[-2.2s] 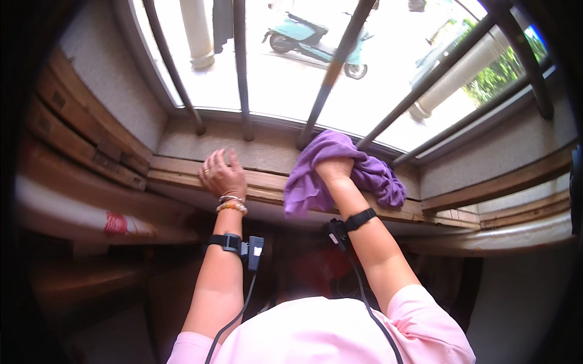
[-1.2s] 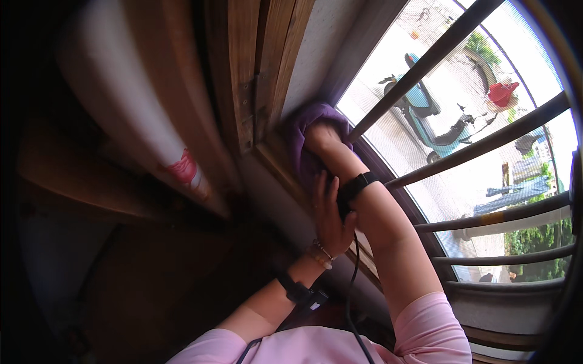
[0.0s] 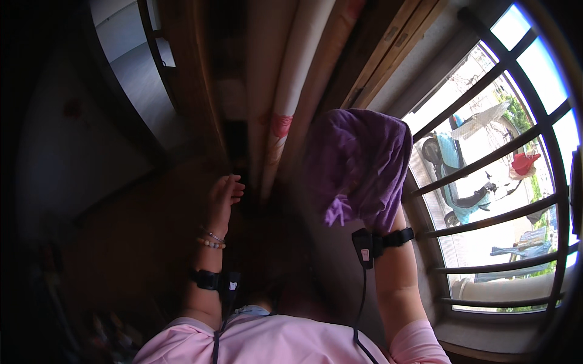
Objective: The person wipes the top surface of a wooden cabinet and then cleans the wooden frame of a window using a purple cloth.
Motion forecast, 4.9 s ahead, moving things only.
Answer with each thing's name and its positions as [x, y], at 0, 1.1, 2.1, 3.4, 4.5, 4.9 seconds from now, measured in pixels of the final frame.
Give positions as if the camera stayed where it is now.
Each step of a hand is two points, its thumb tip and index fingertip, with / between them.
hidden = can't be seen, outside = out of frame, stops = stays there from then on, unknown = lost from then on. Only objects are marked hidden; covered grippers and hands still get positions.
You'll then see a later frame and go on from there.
purple cloth: [359, 164] [330, 192] [352, 200] [425, 269] [419, 252] [397, 195]
left hand: [231, 177]/[239, 178] [250, 182]/[252, 181] [304, 168]/[307, 173] [344, 182]/[343, 182] [315, 184]/[314, 183] [286, 179]/[286, 177]
right hand: [356, 164]/[361, 153] [340, 176]/[338, 170] [382, 186]/[381, 173] [425, 265]/[433, 257] [401, 233]/[411, 228] [374, 171]/[385, 172]

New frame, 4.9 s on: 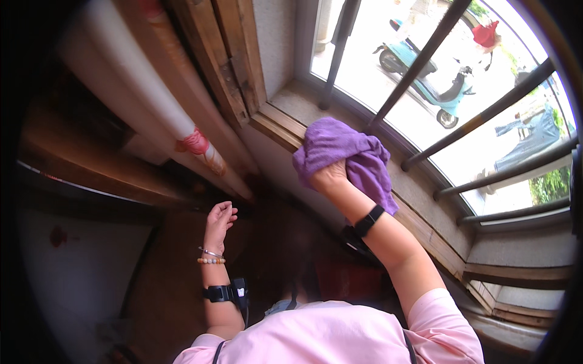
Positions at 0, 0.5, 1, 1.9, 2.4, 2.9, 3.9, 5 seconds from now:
purple cloth: [346, 157] [306, 125] [204, 175] [275, 128] [322, 160] [450, 249] [422, 191] [342, 146]
left hand: [230, 207]/[231, 204] [200, 232]/[201, 228] [193, 222]/[188, 212] [220, 222]/[216, 212] [249, 208]/[245, 197] [308, 208]/[302, 195] [269, 205]/[267, 198] [234, 219]/[232, 212]
right hand: [306, 147]/[320, 139] [264, 114]/[269, 112] [203, 153]/[195, 158] [250, 131]/[259, 129] [309, 156]/[315, 159] [458, 238]/[464, 230] [401, 180]/[404, 169] [317, 144]/[312, 138]

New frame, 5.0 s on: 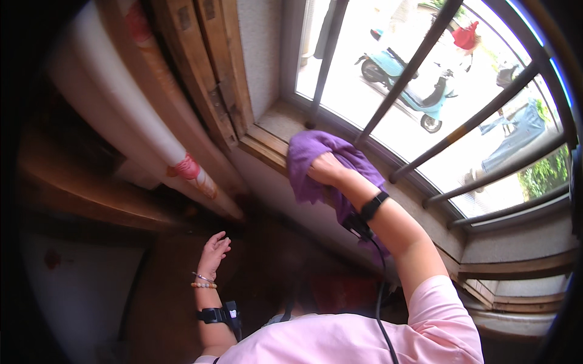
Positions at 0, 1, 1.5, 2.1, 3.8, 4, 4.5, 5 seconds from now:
purple cloth: [330, 164] [279, 190] [277, 185] [501, 329] [495, 278] [494, 274] [498, 275] [497, 280]
left hand: [227, 241]/[224, 233] [232, 249]/[221, 230] [250, 225]/[251, 216] [466, 264]/[472, 257] [478, 245]/[475, 233] unknown
right hand: [306, 163]/[300, 157] [268, 188]/[265, 163] [274, 198]/[280, 162] [510, 330]/[513, 316] [496, 261]/[495, 263] [495, 255]/[497, 249] [503, 263]/[503, 264] [502, 263]/[501, 268]

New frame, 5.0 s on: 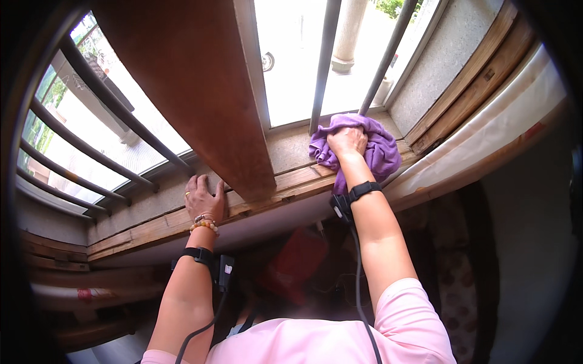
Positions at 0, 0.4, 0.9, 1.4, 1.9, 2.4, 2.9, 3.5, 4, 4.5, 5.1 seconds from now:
purple cloth: [357, 149] [355, 144] [377, 144] [382, 140] [371, 140] [370, 140] [364, 138] [375, 137] [366, 151] [323, 161] [342, 158]
right hand: [331, 129]/[346, 131] [350, 121]/[355, 118] [371, 122]/[381, 122] [367, 122]/[376, 123] [336, 124]/[341, 126] [332, 129]/[339, 129] [363, 116]/[375, 110] [376, 115]/[383, 118] [344, 136]/[363, 137] [315, 152]/[332, 144] [308, 153]/[324, 156]

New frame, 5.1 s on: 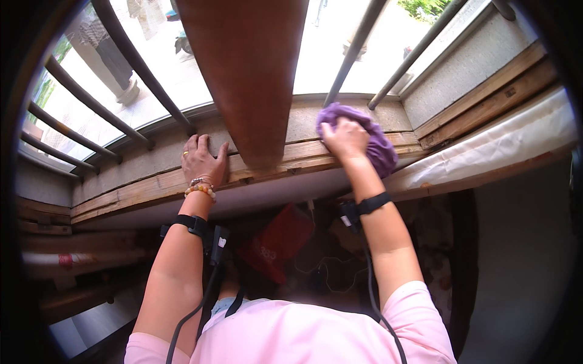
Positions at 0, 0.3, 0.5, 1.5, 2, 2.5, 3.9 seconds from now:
purple cloth: [359, 135] [319, 150] [339, 177] [164, 317] [128, 339] outside outside
left hand: [221, 146]/[204, 138] [223, 147]/[204, 139] [223, 148]/[204, 140] [151, 299]/[177, 293] [128, 352]/[131, 341] outside outside
right hand: [325, 123]/[340, 129] [332, 125]/[321, 123] [372, 158]/[351, 145] [169, 332]/[168, 311] [115, 320]/[112, 315] [157, 355]/[161, 359] [229, 349]/[215, 342]

